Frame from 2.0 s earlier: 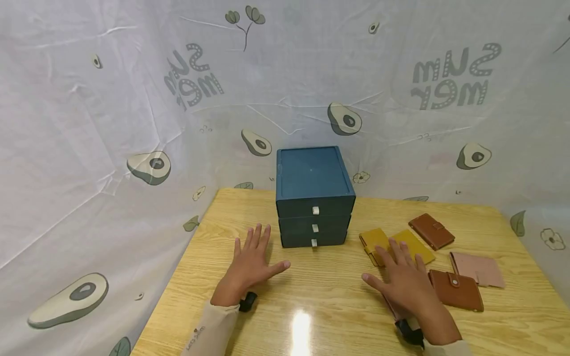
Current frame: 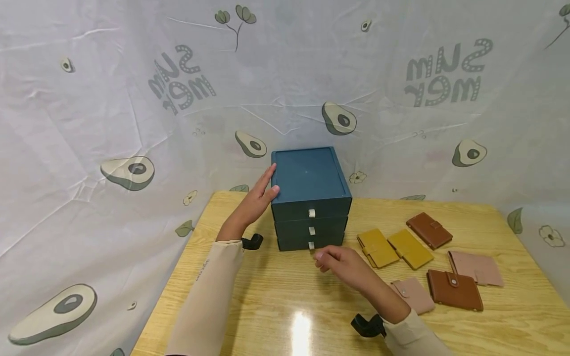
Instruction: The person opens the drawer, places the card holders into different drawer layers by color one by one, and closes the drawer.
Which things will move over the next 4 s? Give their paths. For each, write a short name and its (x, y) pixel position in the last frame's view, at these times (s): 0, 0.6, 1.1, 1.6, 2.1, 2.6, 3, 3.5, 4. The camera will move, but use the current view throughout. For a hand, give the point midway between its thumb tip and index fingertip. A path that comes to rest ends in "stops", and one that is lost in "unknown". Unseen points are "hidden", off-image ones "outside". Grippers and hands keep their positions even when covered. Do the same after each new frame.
blue plastic drawer with white pull tab: (312, 209) (311, 209) (311, 209) (310, 211) (315, 228) (316, 244) (318, 255) (319, 260) (323, 260)
right hand: (307, 256) (300, 222) (296, 215) (296, 219) (300, 241) (301, 262) (303, 276) (305, 283) (316, 301)

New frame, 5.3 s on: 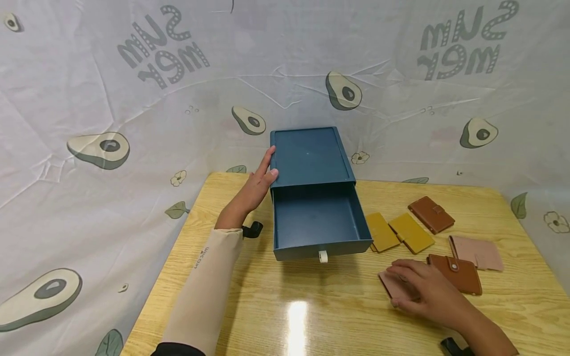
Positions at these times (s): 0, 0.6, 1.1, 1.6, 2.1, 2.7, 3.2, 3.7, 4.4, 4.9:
pink card holder: (403, 286) (406, 281) (407, 278) (408, 278) (409, 269) (415, 248) (412, 228) (373, 216) (319, 213) (312, 216)
right hand: (380, 285) (382, 285) (383, 283) (383, 282) (386, 273) (396, 252) (393, 232) (356, 221) (300, 216) (292, 217)

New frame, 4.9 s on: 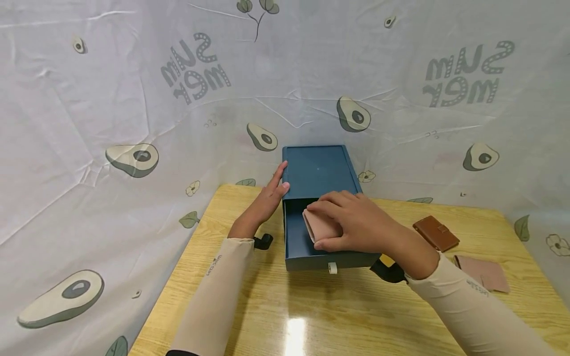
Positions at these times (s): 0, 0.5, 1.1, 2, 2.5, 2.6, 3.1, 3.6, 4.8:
right hand: (305, 227) (303, 227) (305, 224) (312, 219) (316, 220) (318, 221) (339, 220) (383, 212) (467, 245)

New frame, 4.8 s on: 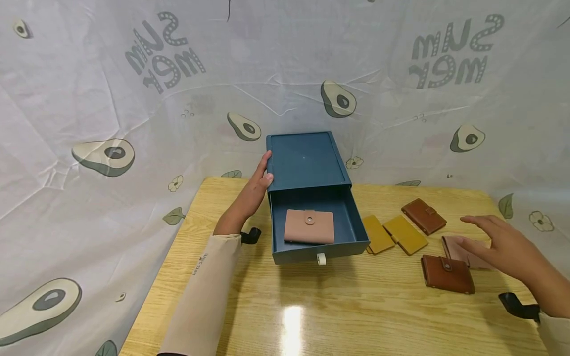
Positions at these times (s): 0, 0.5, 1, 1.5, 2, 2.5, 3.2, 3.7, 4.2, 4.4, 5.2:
pink card holder: (467, 252) (467, 252) (467, 252) (466, 247) (464, 239) (465, 237) (465, 240) (467, 236) (465, 226) (463, 223) (446, 224)
right hand: (450, 230) (460, 241) (457, 244) (448, 238) (441, 234) (440, 235) (443, 237) (448, 232) (445, 224) (443, 222) (427, 221)

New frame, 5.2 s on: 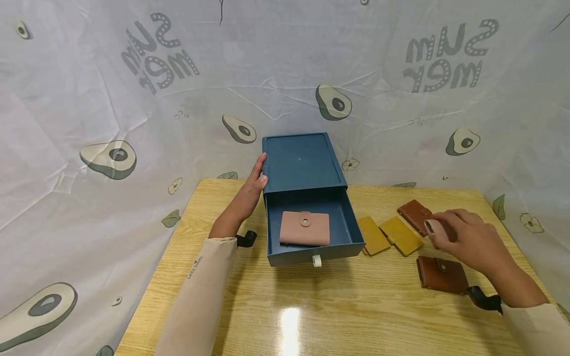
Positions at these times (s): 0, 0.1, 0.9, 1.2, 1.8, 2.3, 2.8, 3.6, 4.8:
pink card holder: (440, 231) (438, 230) (420, 234) (413, 233) (405, 229) (393, 226) (375, 221) (343, 219) (309, 220)
right hand: (423, 227) (421, 226) (403, 230) (394, 229) (390, 227) (378, 225) (359, 219) (326, 217) (292, 217)

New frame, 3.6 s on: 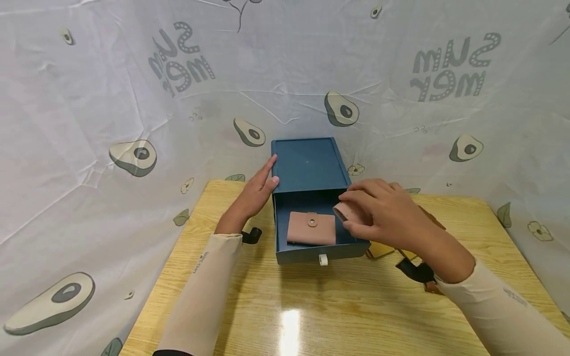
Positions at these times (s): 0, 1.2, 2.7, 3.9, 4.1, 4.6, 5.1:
pink card holder: (352, 215) (320, 214) (327, 218) stops
right hand: (336, 212) (304, 211) (317, 202) (319, 248) (316, 262) (311, 273) (312, 266)

